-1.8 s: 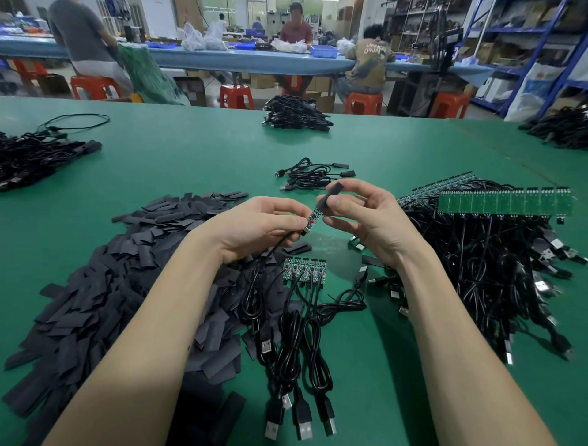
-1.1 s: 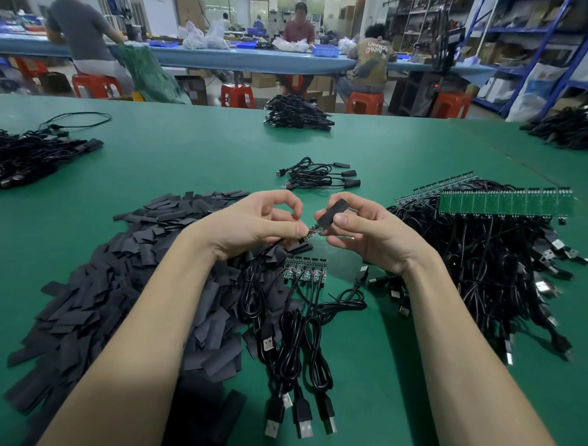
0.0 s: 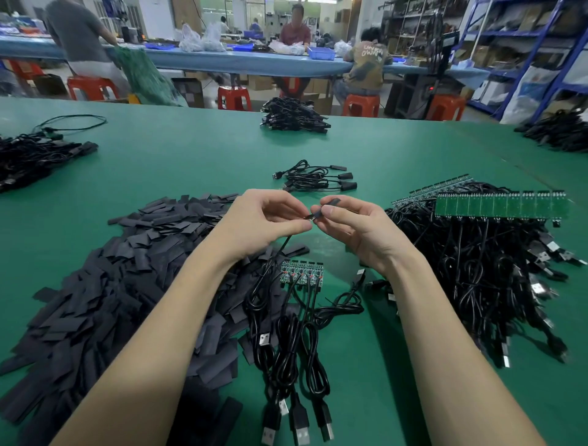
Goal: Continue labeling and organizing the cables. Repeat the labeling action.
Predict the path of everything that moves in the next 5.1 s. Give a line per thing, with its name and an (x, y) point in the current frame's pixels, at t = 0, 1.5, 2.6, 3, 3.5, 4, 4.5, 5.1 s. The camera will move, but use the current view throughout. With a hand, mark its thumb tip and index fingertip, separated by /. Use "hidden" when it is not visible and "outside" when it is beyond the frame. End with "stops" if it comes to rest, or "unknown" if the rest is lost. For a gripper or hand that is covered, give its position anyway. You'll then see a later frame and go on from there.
black USB cable with small circuit board: (258, 292) (271, 274) (297, 258) (305, 184) (320, 186) (307, 188) stops
black USB cable with small circuit board: (313, 364) (313, 364) (313, 364) (313, 364) (313, 364) (313, 364) (315, 342) (316, 319)
black USB cable with small circuit board: (287, 354) (287, 354) (287, 354) (287, 354) (287, 354) (287, 354) (294, 333) (300, 310)
black USB cable with small circuit board: (260, 343) (260, 343) (260, 343) (260, 343) (260, 343) (260, 343) (273, 329) (280, 311)
flat black sleeve label: (325, 209) (320, 201) (354, 180) (353, 184) stops
left hand: (311, 227)/(309, 217) (311, 217)/(307, 211) (320, 246)/(314, 233) (317, 188)/(315, 180) (318, 190)/(318, 181) (326, 219)/(323, 223) (334, 225)/(326, 230) (325, 221)/(328, 219)
right hand: (325, 212)/(321, 204) (322, 196)/(322, 183) (351, 180)/(357, 167) (365, 191)/(365, 194) (346, 206)/(344, 204) (317, 245)/(322, 254) (319, 247)/(319, 240) (328, 221)/(322, 220)

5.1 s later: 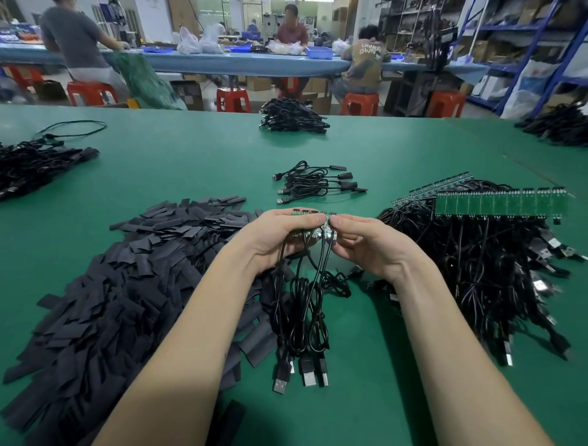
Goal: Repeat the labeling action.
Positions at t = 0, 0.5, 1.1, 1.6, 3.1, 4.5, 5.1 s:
black USB cable with small circuit board: (317, 322) (330, 316) (305, 282) (293, 282) (290, 285) (297, 281) (296, 282)
black USB cable with small circuit board: (301, 313) (286, 311) (284, 341) stops
black USB cable with small circuit board: (281, 315) (271, 306) (256, 335) stops
left hand: (324, 223)/(328, 220) (314, 220)/(314, 214) (314, 203)/(319, 206) (305, 217)/(300, 210) (320, 226)/(328, 226) (326, 231)/(323, 223) (327, 227)/(327, 225)
right hand: (328, 223)/(321, 222) (355, 213)/(348, 210) (315, 193)/(318, 195) (297, 251)/(292, 245) (340, 208)/(338, 196) (338, 214)/(338, 210) (339, 213)/(335, 209)

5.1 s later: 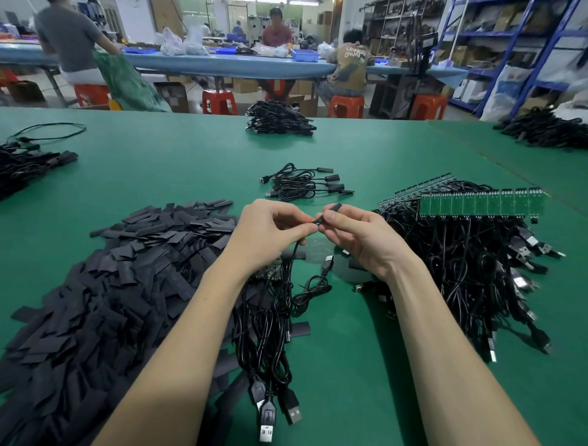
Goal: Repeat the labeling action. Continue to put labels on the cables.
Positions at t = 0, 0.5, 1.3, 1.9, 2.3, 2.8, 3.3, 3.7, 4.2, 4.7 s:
black USB cable with small circuit board: (285, 287) (284, 289) (285, 291) (288, 287) (304, 258) (298, 237) (310, 181) (300, 189) (291, 186) (291, 186)
flat black sleeve label: (329, 212) (327, 213) (320, 208) (319, 209) (347, 182) (360, 186) (339, 183) (342, 193) stops
left hand: (315, 229)/(315, 227) (317, 231)/(312, 228) (314, 222)/(314, 221) (318, 224)/(308, 218) (319, 242)/(303, 225) (317, 227)/(311, 219) (316, 181)/(319, 176) (318, 204)/(306, 198) (324, 211)/(314, 201) (292, 213)/(296, 215)
right hand: (326, 215)/(323, 211) (324, 218)/(319, 212) (321, 205)/(319, 192) (321, 201)/(322, 187) (346, 179)/(358, 174) (358, 181)/(368, 181) (352, 199)/(358, 203) (345, 205)/(348, 200) (341, 208)/(341, 203) (282, 261)/(293, 261)

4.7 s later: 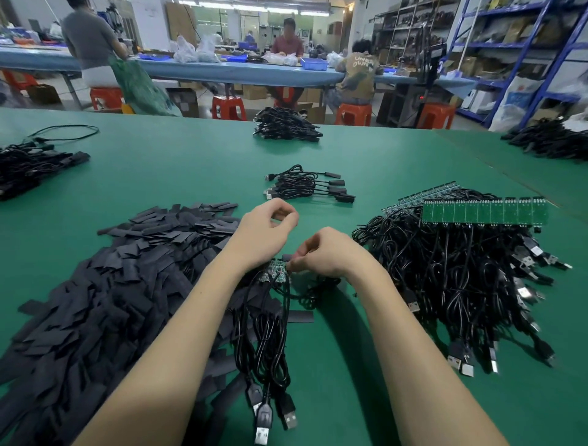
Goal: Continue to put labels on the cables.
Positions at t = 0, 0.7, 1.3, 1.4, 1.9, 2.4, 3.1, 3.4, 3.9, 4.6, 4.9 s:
black USB cable with small circuit board: (274, 349) (289, 315) (294, 316) (294, 315) (295, 307) (290, 295) (288, 302) (282, 312) (279, 315) (276, 321) (273, 320)
black USB cable with small circuit board: (261, 348) (281, 322) (285, 322) (285, 315) (272, 325) stops
black USB cable with small circuit board: (244, 345) (264, 308) (263, 313) (266, 310) (253, 323) stops
flat black sleeve label: (295, 258) (295, 258) (295, 258) (295, 258) (295, 258) (295, 258) (326, 207) (327, 207) (334, 202) (323, 216) (320, 219)
left hand: (295, 216)/(298, 219) (312, 221)/(315, 220) (309, 218)/(317, 219) (306, 216)/(310, 217) (292, 201)/(290, 204) (288, 213)/(283, 207) (296, 213)/(295, 212) (302, 220)/(303, 221) (305, 226)/(307, 227) (307, 233)/(309, 234) (309, 231)/(299, 223)
right hand: (283, 264)/(294, 264) (311, 221)/(307, 221) (310, 216)/(311, 216) (315, 209)/(317, 210) (301, 199)/(306, 203) (304, 225)/(304, 221) (319, 215)/(333, 210) (317, 216)/(329, 215) (330, 208)/(327, 195) (319, 222)/(313, 210) (318, 226)/(312, 215)

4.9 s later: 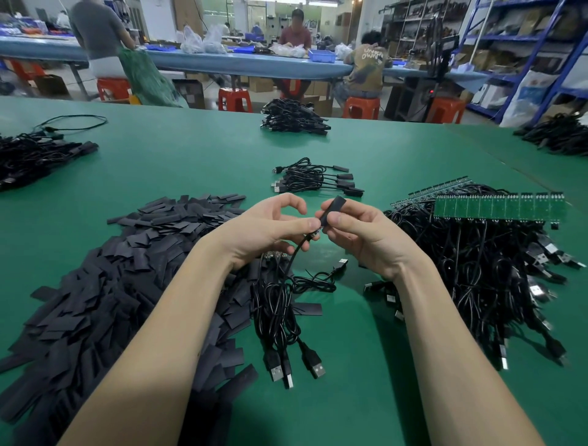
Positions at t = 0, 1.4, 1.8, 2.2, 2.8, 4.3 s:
black USB cable with small circuit board: (284, 311) (280, 288) (276, 292) (289, 287) (290, 290) (288, 277)
left hand: (320, 223)/(309, 215) (334, 227)/(316, 209) (329, 236)/(314, 225) (327, 224)/(317, 219) (323, 225)/(315, 221) (307, 255)/(312, 254)
right hand: (329, 218)/(323, 207) (337, 207)/(334, 205) (328, 220)/(326, 214) (329, 204)/(328, 190) (324, 204)/(324, 190) (328, 207)/(329, 208)

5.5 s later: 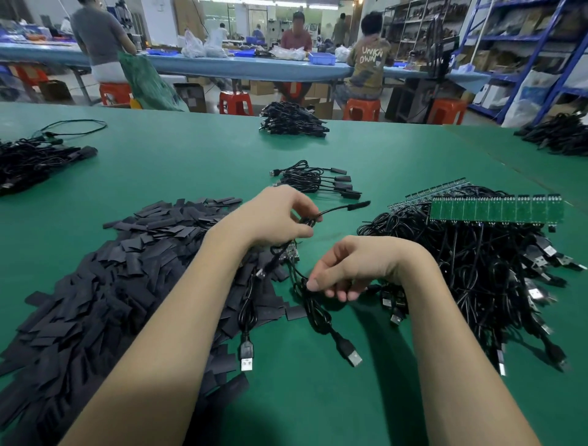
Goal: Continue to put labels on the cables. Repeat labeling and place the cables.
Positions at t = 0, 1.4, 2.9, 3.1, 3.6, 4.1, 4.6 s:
black USB cable with small circuit board: (287, 237) (296, 186) stops
black USB cable with small circuit board: (315, 310) (311, 307) (315, 314) (314, 315) (309, 317) (287, 288) (278, 279)
black USB cable with small circuit board: (247, 310) (247, 310) (266, 311) (266, 314) (253, 332) stops
flat black sleeve label: (358, 205) (351, 196) stops
left hand: (314, 230)/(323, 220) (293, 213)/(304, 220) (317, 222)/(319, 216) (314, 224)/(319, 216) (317, 259)/(315, 251) (309, 208)/(308, 210) (276, 210)/(274, 200)
right hand: (307, 287)/(314, 289) (285, 251)/(297, 252) (318, 215)/(317, 219) (317, 216)/(316, 221) (319, 209)/(321, 208) (305, 194)/(305, 195) (286, 233)/(275, 213)

